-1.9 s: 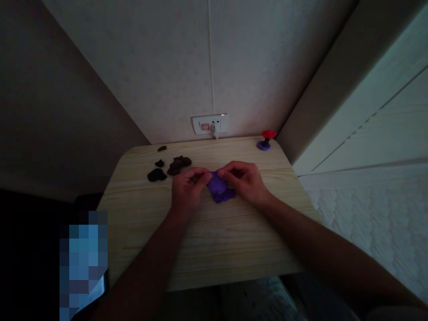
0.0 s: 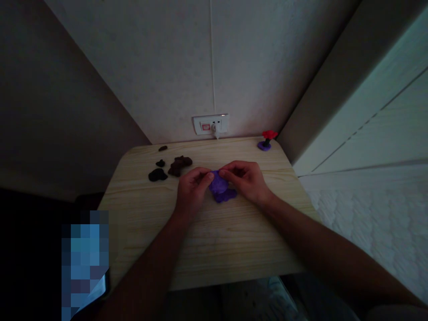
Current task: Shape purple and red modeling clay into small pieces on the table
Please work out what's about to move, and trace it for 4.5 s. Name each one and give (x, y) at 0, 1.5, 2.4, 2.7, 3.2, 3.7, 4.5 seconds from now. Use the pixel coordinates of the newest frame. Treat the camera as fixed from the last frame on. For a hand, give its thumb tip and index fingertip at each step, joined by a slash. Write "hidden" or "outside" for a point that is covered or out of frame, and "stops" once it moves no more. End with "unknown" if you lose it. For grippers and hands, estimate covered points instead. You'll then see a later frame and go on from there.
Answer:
flattened purple clay disc: (217, 182) (220, 179) (218, 176) (218, 175) (220, 178) (218, 177) (216, 173)
left hand: (215, 174)/(214, 176) (221, 175)/(219, 174) (214, 171)/(216, 174) (224, 177)/(221, 177) (220, 175)/(220, 182) (220, 174)/(219, 178) (217, 174)/(215, 181)

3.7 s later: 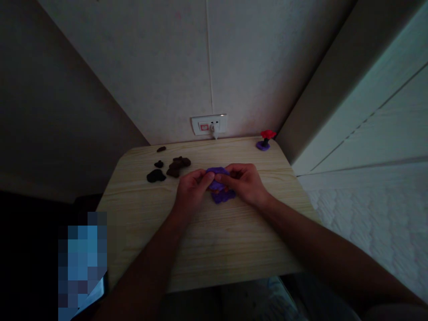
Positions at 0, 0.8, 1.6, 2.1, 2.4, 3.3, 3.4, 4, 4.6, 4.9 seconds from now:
left hand: (218, 174)/(217, 178) (215, 174)/(214, 182) (219, 176)/(216, 173) (217, 175)/(213, 174) (214, 173)/(214, 175) (218, 178)/(213, 174) (218, 178)/(214, 174) (218, 177)/(212, 171) (214, 174)/(215, 177) (214, 173)/(214, 181)
right hand: (214, 178)/(219, 179) (215, 176)/(221, 181) (215, 177)/(220, 176) (213, 182)/(217, 180) (215, 180)/(222, 184) (214, 183)/(219, 182) (214, 182)/(219, 182) (215, 184)/(218, 181) (217, 174)/(213, 162) (217, 177)/(208, 167)

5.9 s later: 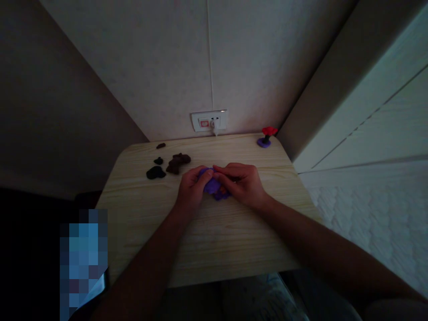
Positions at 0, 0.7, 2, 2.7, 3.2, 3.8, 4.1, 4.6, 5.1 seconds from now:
right hand: (215, 176)/(208, 169) (215, 176)/(208, 173) (219, 173)/(214, 162) (216, 176)/(211, 166) (216, 175)/(209, 167) (216, 176)/(209, 168) (217, 176)/(210, 164) stops

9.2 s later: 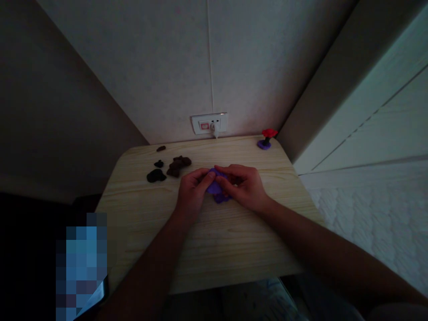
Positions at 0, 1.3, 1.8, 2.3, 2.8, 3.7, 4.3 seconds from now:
right hand: (217, 180)/(212, 169) (218, 177)/(217, 163) (218, 178)/(215, 165) (220, 177)/(212, 168) (218, 178)/(210, 171) (218, 181)/(209, 175) (224, 173)/(216, 166)

